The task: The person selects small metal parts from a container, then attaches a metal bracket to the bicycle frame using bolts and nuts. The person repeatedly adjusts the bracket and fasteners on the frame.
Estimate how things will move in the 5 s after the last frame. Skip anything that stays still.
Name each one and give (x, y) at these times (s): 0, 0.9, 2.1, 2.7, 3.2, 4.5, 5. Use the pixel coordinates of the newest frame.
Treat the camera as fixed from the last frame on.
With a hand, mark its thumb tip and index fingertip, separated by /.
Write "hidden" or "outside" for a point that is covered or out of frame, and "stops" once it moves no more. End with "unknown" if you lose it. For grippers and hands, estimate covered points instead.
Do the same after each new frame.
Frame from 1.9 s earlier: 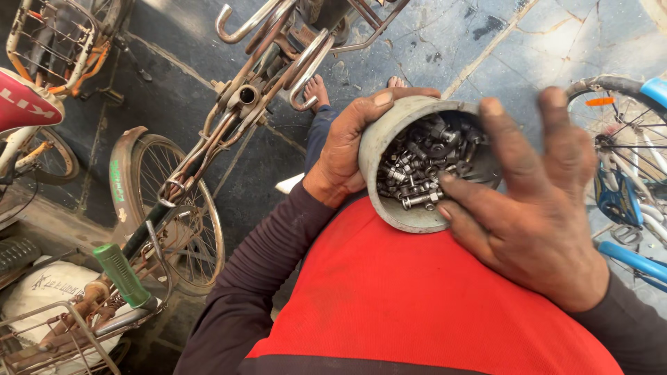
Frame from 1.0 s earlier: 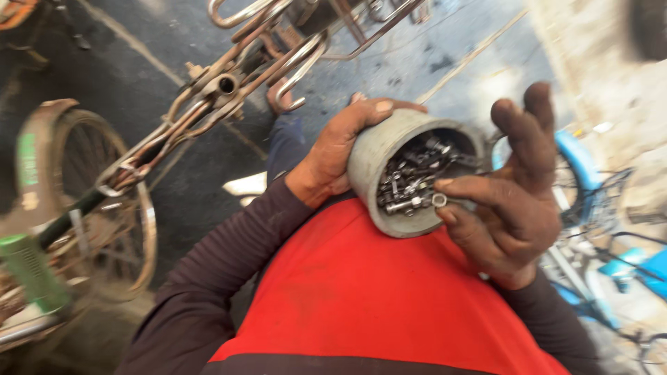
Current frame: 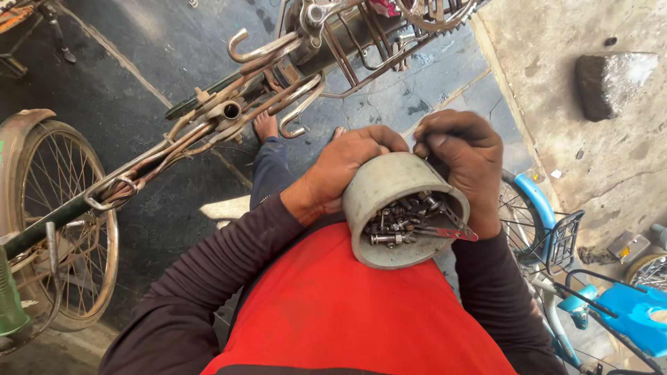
grey round container of nuts and bolts: (404, 210) (378, 227) (371, 212) (376, 207) (373, 206) (366, 205) (359, 206)
small steel nut: hidden (420, 138) (438, 144) hidden hidden hidden hidden
small metal clamp with bolt: hidden (408, 140) (383, 136) (377, 139) (379, 140) (355, 132) (350, 131)
long slotted metal strip: (448, 232) (431, 245) (418, 224) (404, 216) hidden (407, 198) (405, 198)
left hand: (385, 154)/(403, 150) (402, 132)/(402, 131) (382, 101)/(391, 124) (376, 115)/(386, 137) (377, 116)/(387, 139) (348, 110)/(359, 131) (343, 109)/(358, 131)
right hand: (436, 135)/(438, 127) (423, 146)/(427, 132) (440, 146)/(440, 141) (426, 220)/(421, 206) (384, 223)/(377, 210) (408, 223)/(401, 212) (371, 210)/(381, 194)

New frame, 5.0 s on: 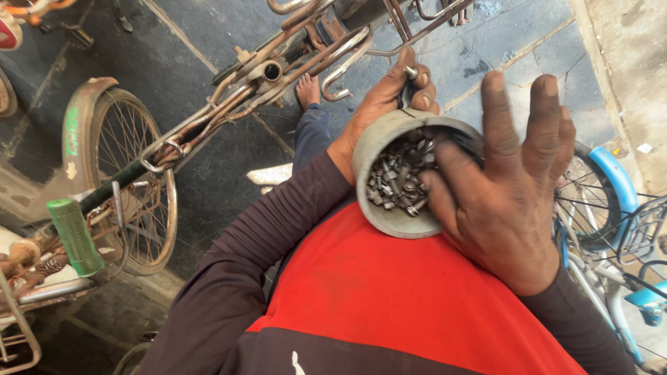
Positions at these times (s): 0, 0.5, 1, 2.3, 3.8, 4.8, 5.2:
grey round container of nuts and bolts: (415, 173) (415, 173) (404, 181) (410, 168) (404, 170) (401, 170) (393, 173)
small metal clamp with bolt: (407, 83) (397, 82) (391, 90) (382, 78) (418, 95) (405, 95) (402, 96)
long slotted metal strip: (473, 163) (470, 163) (441, 178) hidden hidden (386, 216) (373, 227)
left hand: (399, 57)/(418, 83) (386, 52)/(404, 83) (380, 58)/(404, 86) (370, 47)/(393, 72) (409, 71)/(423, 97) (399, 78)/(416, 104) (393, 79)/(409, 106)
right hand: (430, 177)/(443, 158) (472, 207)/(467, 193) (403, 236)/(400, 210) (406, 256)/(392, 211) (407, 228)/(410, 198) (435, 200)/(435, 178) (382, 216)/(396, 181)

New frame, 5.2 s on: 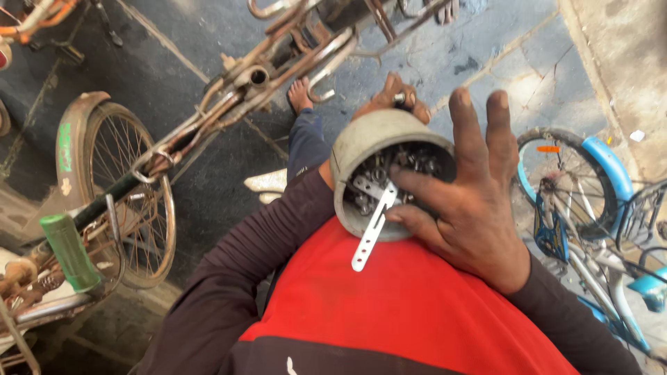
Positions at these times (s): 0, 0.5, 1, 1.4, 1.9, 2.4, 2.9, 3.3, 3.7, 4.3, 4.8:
grey round container of nuts and bolts: (393, 174) (387, 168) (394, 172) (396, 171) (399, 171) (402, 170) (408, 171) (409, 174) (407, 172) (417, 170) (413, 172)
small metal clamp with bolt: (400, 99) (393, 95) (398, 98) (400, 97) (406, 101) (407, 100) (414, 99) (417, 104) (415, 103) (421, 99) (428, 105)
long slotted metal strip: (374, 227) (360, 222) (372, 225) (373, 223) (386, 227) (387, 224) (393, 224) (391, 207) (390, 205) (402, 203) (404, 200)
short silver bolt with nut: hidden hidden hidden hidden hidden hidden hidden hidden hidden (443, 163) (481, 160)
left hand: (391, 83)/(407, 108) (384, 72)/(401, 98) (387, 77)/(403, 102) (390, 75)/(406, 103) (395, 78)/(411, 101) (396, 77)/(414, 103) (405, 76)/(419, 101) (408, 82)/(425, 109) (406, 77)/(425, 103) (409, 83)/(429, 109) (418, 88)/(428, 102)
right hand: (385, 216)/(397, 182) (377, 225)/(389, 189) (405, 176)/(413, 172) (413, 177)/(422, 167) (408, 163)/(415, 141) (404, 168)/(415, 147) (421, 152)/(435, 147) (415, 156)/(423, 144) (422, 160)/(437, 154) (443, 166)/(451, 158) (499, 167)/(484, 158)

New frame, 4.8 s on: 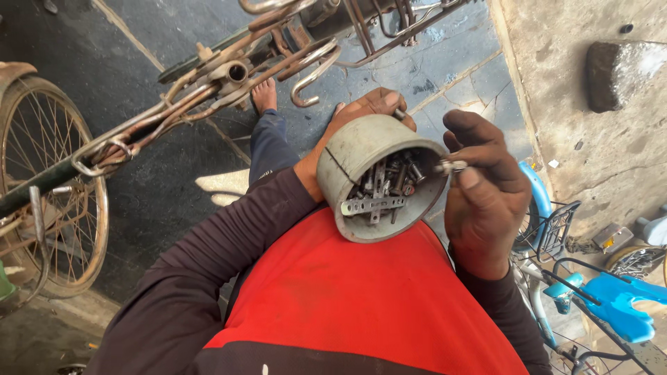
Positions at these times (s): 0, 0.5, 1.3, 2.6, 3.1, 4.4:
small metal clamp with bolt: (399, 112) (394, 113) (389, 110) (384, 103) (386, 102) (391, 107)
long slotted metal strip: (373, 205) (368, 195) (356, 225) (342, 228) (347, 228) (351, 236)
short silver bolt with nut: (451, 167) (372, 215) hidden hidden hidden hidden
left hand: (390, 95)/(399, 110) (337, 100)/(394, 102) (373, 91)/(391, 108) (375, 82)/(392, 100) (377, 78)/(393, 99) (382, 85)/(398, 105)
right hand: (468, 174)/(453, 166) (416, 215)/(423, 185) (398, 239)/(390, 213) (391, 192)/(405, 166) (380, 219)/(392, 176) (374, 229)/(396, 165)

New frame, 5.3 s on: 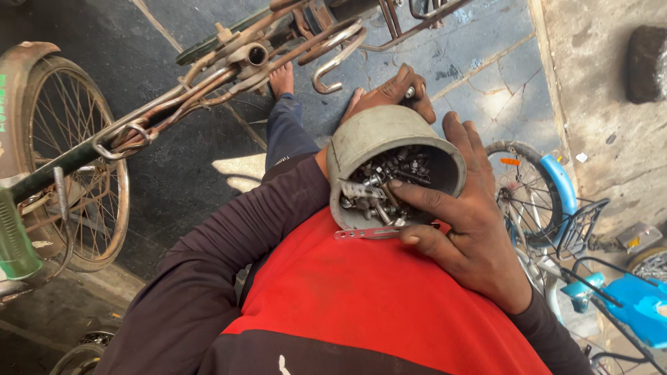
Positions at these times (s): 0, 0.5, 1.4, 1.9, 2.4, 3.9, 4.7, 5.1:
grey round container of nuts and bolts: (396, 170) (397, 168) (429, 142) (492, 152) (475, 158) (385, 174) (368, 119) (365, 93)
small metal clamp with bolt: (410, 93) (410, 86) (419, 63) (395, 95) (421, 113) (396, 144) (336, 106) (321, 107)
long slotted metal strip: (370, 233) (390, 231) (418, 198) (387, 120) (354, 35) stops
left hand: (403, 67)/(423, 93) (398, 63)/(419, 85) (414, 45)/(424, 58) (396, 70)/(432, 54) (427, 85)/(470, 70) (406, 118)/(425, 126) (342, 87)/(351, 93) (325, 98)/(329, 107)
right hand: (397, 237)/(395, 189) (477, 218)/(478, 194) (462, 148)/(444, 126) (518, 165)/(496, 139) (494, 168)/(477, 149) (394, 185)/(403, 155) (372, 121)/(385, 113) (370, 89)/(380, 87)

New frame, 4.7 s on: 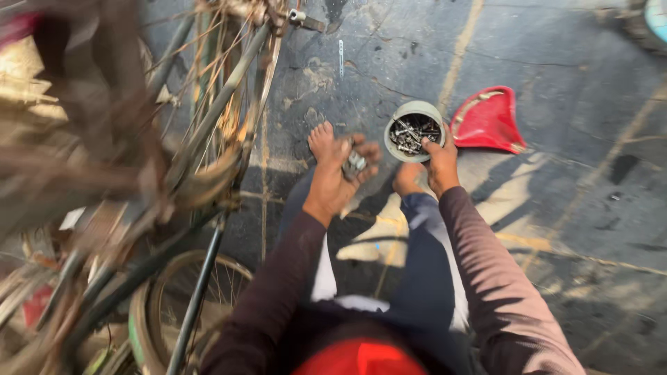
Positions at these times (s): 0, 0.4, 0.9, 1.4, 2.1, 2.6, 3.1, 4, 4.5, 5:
grey round container of nuts and bolts: (415, 131) (405, 90) (412, 88) stops
small metal clamp with bolt: (354, 164) (356, 159) (341, 152) (338, 161) (391, 252) (218, 317) (196, 373) (122, 353) (165, 345) (141, 358)
long slotted metal strip: (341, 58) (341, 58) (341, 58) (354, 84) (424, 330) outside outside outside (137, 366) (98, 374)
left hand: (345, 140)/(361, 134) (353, 147)/(366, 150) (335, 146)/(346, 146) (330, 148)/(342, 152) (359, 220)/(395, 221) (176, 297)/(183, 299) outside/(140, 364) outside outside outside
right hand: (420, 132)/(433, 106) (405, 83)/(418, 68) (330, 49)/(346, 46) (342, 79)/(350, 68) (392, 289)/(404, 271) outside outside/(183, 356) (118, 361)/(115, 344) (143, 345)/(159, 335) (115, 374)/(71, 314)

